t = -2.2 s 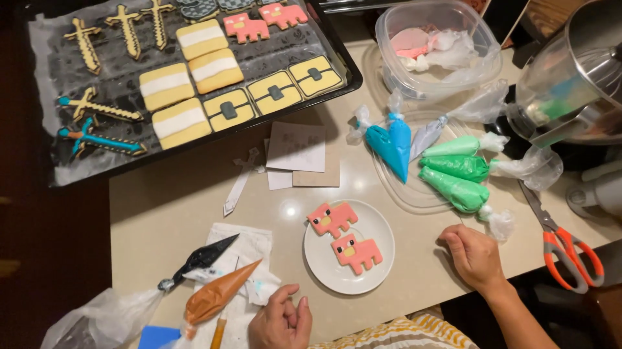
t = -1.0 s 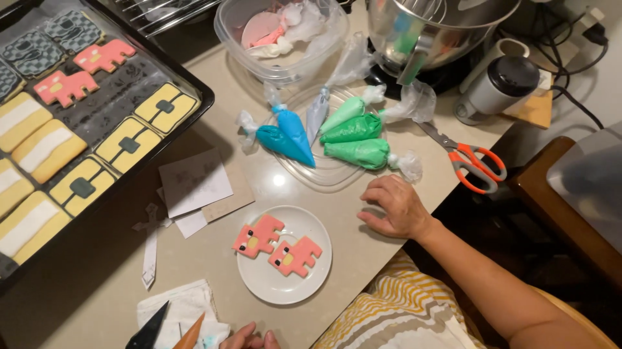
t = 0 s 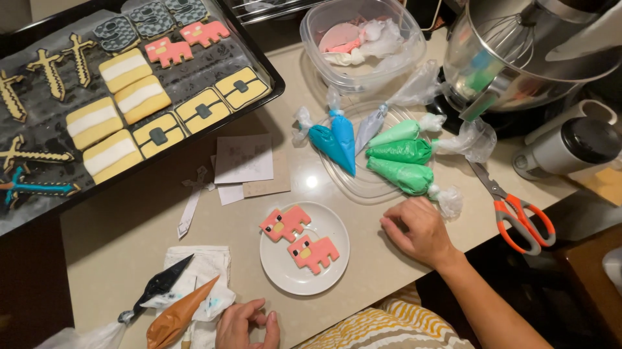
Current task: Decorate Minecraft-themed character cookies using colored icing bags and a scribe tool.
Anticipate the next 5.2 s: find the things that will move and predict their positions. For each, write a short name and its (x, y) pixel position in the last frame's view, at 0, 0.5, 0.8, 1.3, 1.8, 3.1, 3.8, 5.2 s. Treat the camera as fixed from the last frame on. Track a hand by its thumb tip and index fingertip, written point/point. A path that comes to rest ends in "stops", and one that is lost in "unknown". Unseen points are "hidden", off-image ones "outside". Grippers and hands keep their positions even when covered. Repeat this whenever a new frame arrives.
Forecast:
stack of square paper sketches with cardboard: (245, 161) (245, 161) (245, 161) (245, 161) (229, 157) (238, 162) (253, 162) (245, 164)
right hand: (382, 222)/(390, 218) (366, 100)/(366, 74) (362, 84)/(359, 70) (338, 113)/(327, 96) (260, 183)/(241, 148) (252, 163)/(256, 149) (275, 187)/(258, 158) (335, 193)/(340, 188)

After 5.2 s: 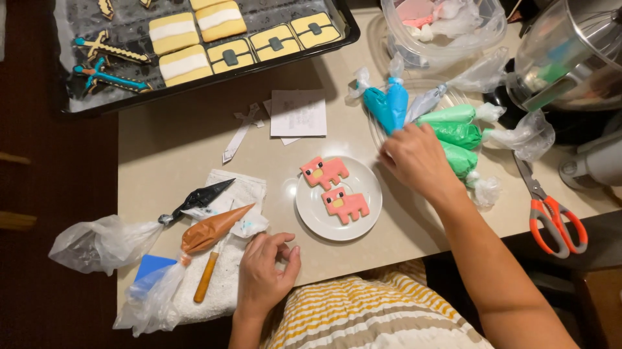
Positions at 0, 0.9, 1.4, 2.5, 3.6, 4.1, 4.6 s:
clear plastic tub holding pink and white icing bags: (443, 25) (443, 25) (443, 25) (443, 25) (464, 8) (466, 15) (461, 12)
right hand: (379, 157)/(386, 154) (408, 188)/(417, 187) (421, 159)/(425, 148) (441, 54)/(445, 34) outside (381, 1)/outside (353, 36)/(351, 14)

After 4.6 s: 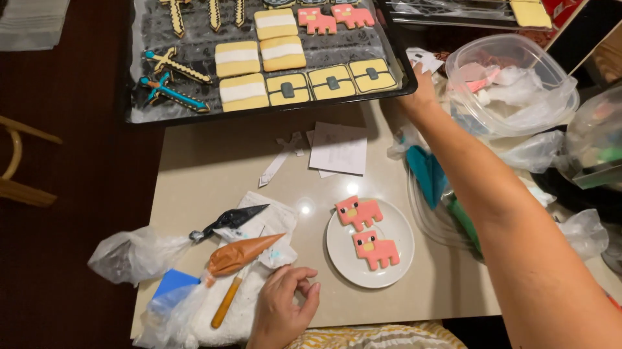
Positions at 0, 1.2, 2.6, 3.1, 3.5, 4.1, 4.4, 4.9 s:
pig-shaped paper template: hidden hidden (478, 124) (477, 152) (480, 162) (478, 167) (460, 203) (416, 248)
bunch of white paper templates: (423, 61) (383, 110) stops
left hand: (315, 286)/(310, 275) (318, 281)/(313, 268) (317, 281)/(313, 269) (315, 280)/(312, 268) (316, 282)/(312, 269) (316, 284)/(312, 271) (325, 282)/(323, 270) (390, 264)/(388, 267)
right hand: (398, 83)/(400, 64) (401, 100)/(406, 84) (470, 104)/(463, 102) (493, 112)/(463, 136) (513, 132)/(491, 134) (536, 137)/(532, 141) (531, 181)/(524, 190) (477, 266)/(475, 234)

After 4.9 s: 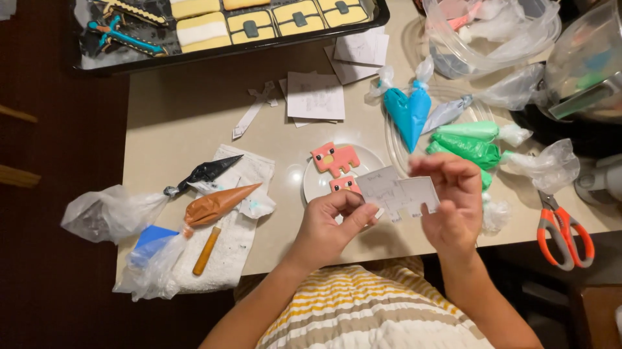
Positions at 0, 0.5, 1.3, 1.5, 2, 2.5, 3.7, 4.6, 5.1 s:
pig-shaped paper template: (397, 193) (403, 121) (410, 67) (422, 73) (427, 79) (430, 82) (428, 85) (419, 78) (374, 45)
left hand: (371, 212)/(370, 215) (345, 215)/(341, 201) (296, 233)/(292, 221) (294, 233)/(292, 221) (295, 233)/(292, 222) (294, 234)/(292, 221) (296, 235)/(295, 222) (300, 237)/(298, 225) (301, 237)/(297, 225)
right hand: (456, 203)/(456, 173) (430, 126)/(429, 120) (432, 77)/(433, 67) (442, 89)/(446, 78) (445, 96)/(449, 85) (448, 100)/(452, 89) (444, 103)/(449, 91) (439, 95)/(443, 83) (400, 41)/(399, 30)

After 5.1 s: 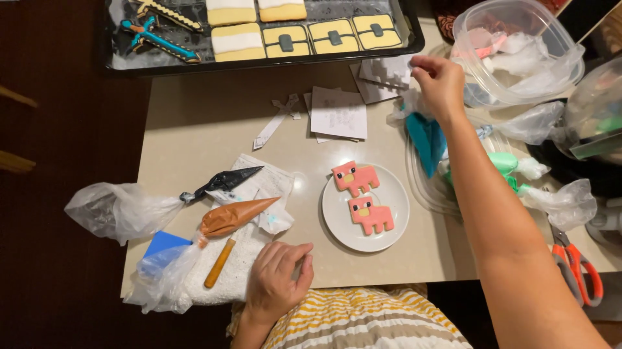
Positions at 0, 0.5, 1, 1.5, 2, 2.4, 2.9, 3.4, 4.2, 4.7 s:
brown icing piping bag: (230, 217) (230, 217) (230, 217) (230, 217) (230, 217) (230, 217) (229, 216) (231, 213) (344, 167) (302, 201)
icing-stained white tissue: (275, 217) (275, 217) (275, 217) (275, 217) (275, 217) (275, 217) (275, 217) (275, 217) (275, 217) (261, 202)
left hand: (308, 257)/(306, 246) (308, 256)/(306, 244) (304, 258)/(304, 247) (302, 255)/(305, 242) (303, 253)/(304, 239) (300, 261)/(301, 245) (205, 247)/(195, 225) (212, 232)/(210, 207) (263, 230)/(255, 220) (276, 227)/(265, 218)
right hand: (416, 69)/(415, 59) (403, 73)/(403, 63) (459, 153)/(474, 176) (429, 226)/(440, 219) (429, 222)/(436, 214) (431, 222)/(445, 212) (455, 207)/(468, 207) (337, 233)/(335, 213) (369, 133)/(353, 145) (311, 179)/(299, 181)

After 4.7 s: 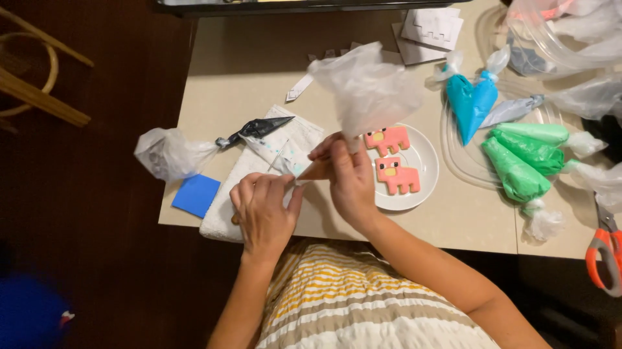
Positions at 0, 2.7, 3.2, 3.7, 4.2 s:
brown icing piping bag: (328, 167) hidden hidden hidden (500, 171)
left hand: (300, 189)/(290, 178) (360, 209)/(359, 198) (356, 210)/(356, 198) (322, 218)/(334, 200) (309, 215)/(315, 197)

